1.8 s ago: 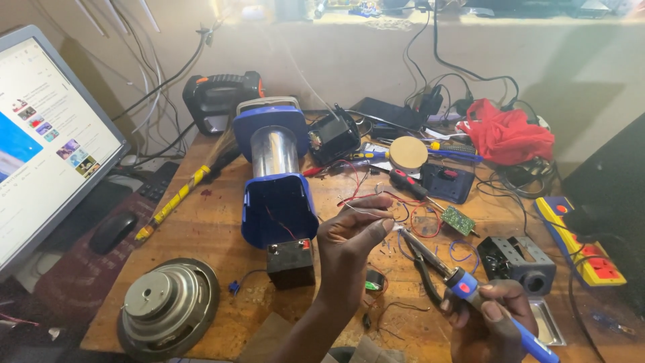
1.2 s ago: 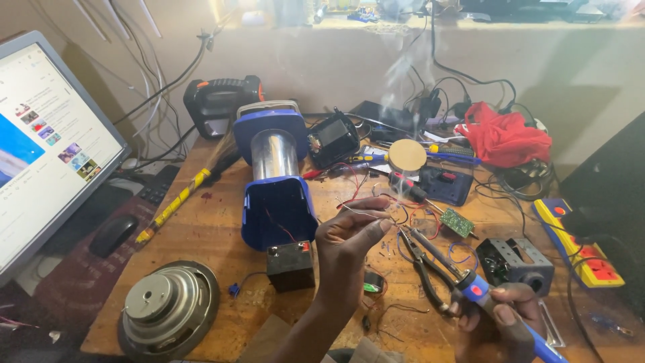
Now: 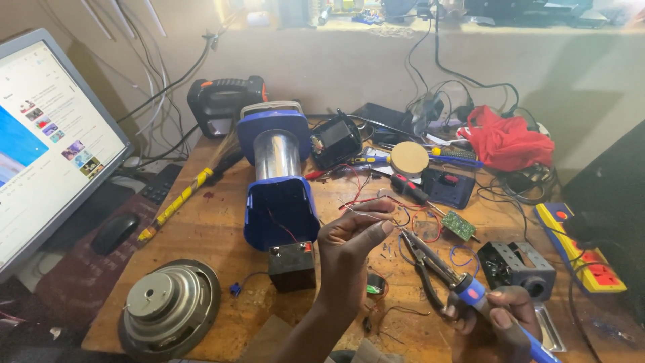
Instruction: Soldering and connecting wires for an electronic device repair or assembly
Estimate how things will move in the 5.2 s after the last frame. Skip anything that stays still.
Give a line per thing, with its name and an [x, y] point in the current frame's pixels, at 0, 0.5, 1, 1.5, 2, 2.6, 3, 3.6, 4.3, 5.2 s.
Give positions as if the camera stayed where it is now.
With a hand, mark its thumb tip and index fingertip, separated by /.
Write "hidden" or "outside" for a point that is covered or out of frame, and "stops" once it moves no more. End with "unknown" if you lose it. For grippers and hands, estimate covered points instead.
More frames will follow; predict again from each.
blue and grey soldering iron: [478, 297] [478, 300] [480, 303] [483, 305] [485, 307] [485, 306] [491, 307] [490, 293] [403, 198] [398, 194]
short silver solder wire: [371, 215] [371, 215] [374, 219] [374, 219] [377, 219] [375, 219] [376, 220] [368, 212] [323, 194] [308, 201]
thin red and black wires: [370, 200] [369, 201] [369, 202] [369, 202] [371, 202] [369, 203] [371, 203] [387, 201] [359, 201] [357, 203]
left hand: [390, 226]/[392, 219] [389, 226]/[392, 221] [391, 233]/[399, 226] [392, 233]/[400, 225] [395, 234]/[403, 227] [392, 234]/[400, 226] [392, 234]/[400, 227] [373, 211]/[378, 212] [335, 195]/[336, 191] [322, 199]/[325, 191]
right hand: [491, 314]/[493, 301] [492, 322]/[494, 308] [498, 325]/[497, 309] [505, 324]/[500, 307] [504, 312]/[475, 315] [503, 313]/[479, 312] [507, 311]/[469, 306] [501, 309]/[506, 303] [379, 220]/[394, 194] [379, 227]/[386, 190]

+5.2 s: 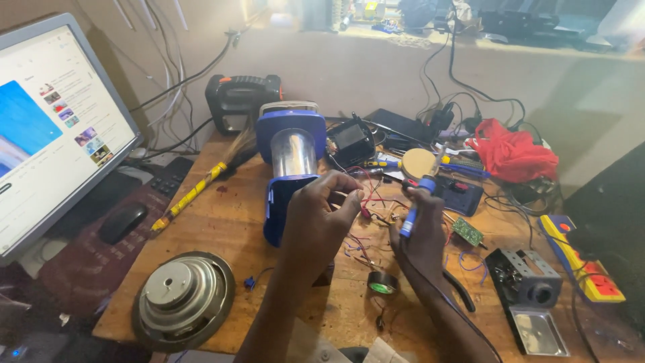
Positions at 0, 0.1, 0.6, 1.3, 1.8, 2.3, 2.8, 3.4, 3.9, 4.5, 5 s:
blue and grey soldering iron: [422, 195] [440, 197] [490, 219] [484, 208] [499, 231] [489, 234] [486, 233] [530, 258] [521, 284] stops
short silver solder wire: [345, 195] [344, 196] [406, 204] [413, 209] [421, 220] [424, 224] [428, 221] [399, 205] [396, 200] stops
short white wire: hidden hidden [436, 204] [437, 226] [445, 249] [445, 247] [442, 249] [435, 214] [429, 211] stops
left hand: [360, 193]/[362, 186] [361, 194]/[363, 186] [420, 214]/[426, 214] [431, 223]/[434, 221] [447, 232]/[448, 224] [446, 235]/[449, 229] [443, 232]/[446, 226] [418, 211]/[424, 211] [413, 205]/[416, 206] stops
right hand: [401, 225]/[411, 190] [416, 227]/[429, 193] [440, 229]/[487, 218] [437, 230]/[485, 204] [453, 245]/[498, 239] [448, 239]/[488, 243] [451, 242]/[487, 237] [544, 281]/[540, 262] [542, 302]/[536, 291] stops

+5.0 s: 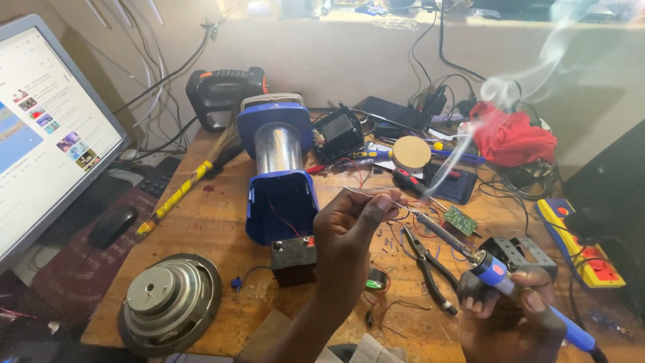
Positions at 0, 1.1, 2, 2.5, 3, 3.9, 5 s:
blue and grey soldering iron: [502, 280] [509, 262] [470, 223] [484, 226] [454, 221] [488, 242] [476, 240]
short silver solder wire: [367, 195] [370, 201] [357, 201] [399, 225] [413, 235] [416, 232] [410, 226]
short white wire: [401, 206] [399, 212] [408, 206] [448, 185] [449, 191] hidden hidden
left hand: [386, 200]/[390, 200] [387, 206]/[396, 209] [376, 216]/[373, 221] [409, 227]/[412, 233] [420, 238]/[418, 246] [429, 239]/[434, 233] [421, 229]/[423, 228]
right hand: [526, 300]/[518, 287] [523, 281]/[520, 262] [438, 234]/[469, 218] [458, 230]/[489, 214] [444, 231]/[459, 208] [442, 250]/[489, 248] [442, 248]/[477, 244]

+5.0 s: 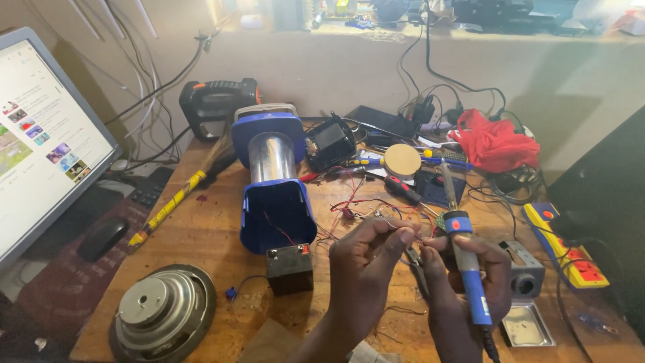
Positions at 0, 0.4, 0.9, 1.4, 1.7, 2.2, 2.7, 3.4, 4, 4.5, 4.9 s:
blue and grey soldering iron: [463, 242] [471, 242] [483, 289] [484, 290] [484, 289] [483, 289] [485, 290] [497, 294] [627, 358] [549, 306] [536, 309]
short silver solder wire: [399, 230] [398, 226] [379, 212] [375, 211] [373, 211] [373, 211] [373, 212] [374, 213] [406, 216] [405, 217] [388, 212]
thin red and black wires: [363, 201] [363, 201] [359, 201] [359, 202] [358, 202] [357, 202] [357, 202] [357, 203] [380, 200] [381, 200] [370, 202]
left hand: [409, 232]/[412, 231] [410, 230]/[413, 224] [393, 218]/[396, 207] [389, 216]/[392, 206] [388, 216]/[392, 208] [389, 216]/[392, 207] [390, 218]/[392, 207] [390, 218]/[394, 209] [416, 222]/[418, 217] [413, 221]/[416, 219] [400, 213]/[405, 214]
right hand: [430, 251]/[463, 246] [436, 255]/[469, 248] [501, 300]/[495, 284] [503, 304]/[494, 287] [505, 303]/[493, 286] [503, 300]/[494, 282] [505, 301]/[497, 284] [526, 310]/[512, 291] outside [561, 308]/[566, 309] [475, 290]/[465, 286]

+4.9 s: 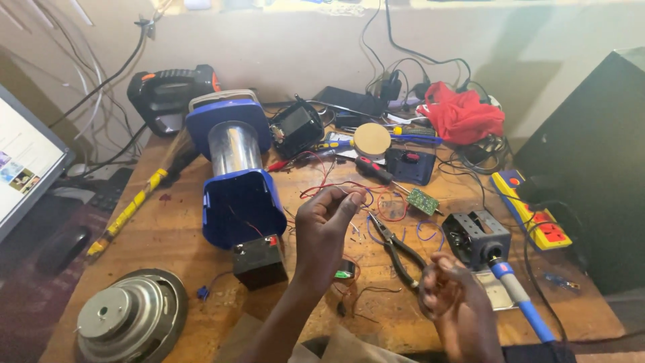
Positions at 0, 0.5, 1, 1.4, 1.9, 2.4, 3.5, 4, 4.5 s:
black needle-nose pliers: [395, 249] [395, 249] [395, 249] [395, 249] [390, 241] [399, 221] [379, 217] [380, 217] [421, 198]
short white wire: hidden hidden hidden [373, 266] [372, 289] [374, 268] hidden hidden [335, 245]
left hand: [361, 195]/[367, 195] [346, 194]/[352, 197] [335, 212]/[318, 189] [367, 212]/[364, 217] [359, 250]/[345, 257] [358, 216]/[363, 215] [356, 211]/[359, 209] [357, 209]/[359, 213] [328, 204]/[330, 202]
right hand: [445, 264]/[435, 261] [353, 212]/[358, 205] [398, 211]/[399, 211] [387, 221]/[392, 206] [389, 267]/[405, 245] [392, 236]/[376, 232] [368, 238]/[368, 244] [371, 241]/[373, 250] [391, 210]/[401, 201]

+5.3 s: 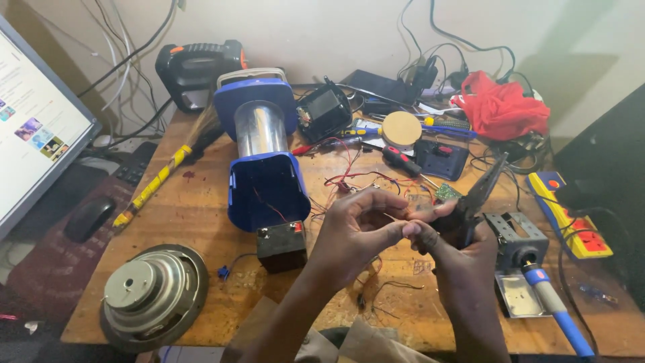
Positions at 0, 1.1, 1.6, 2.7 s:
black needle-nose pliers: [470, 207] [417, 215] [416, 214] [437, 196]
left hand: [413, 226]/[405, 203] [402, 215]/[392, 160] [405, 219]/[398, 165] [371, 195]/[353, 151]
right hand: [407, 223]/[421, 220] [402, 239]/[402, 254] [401, 238]/[405, 257] [417, 196]/[414, 205]

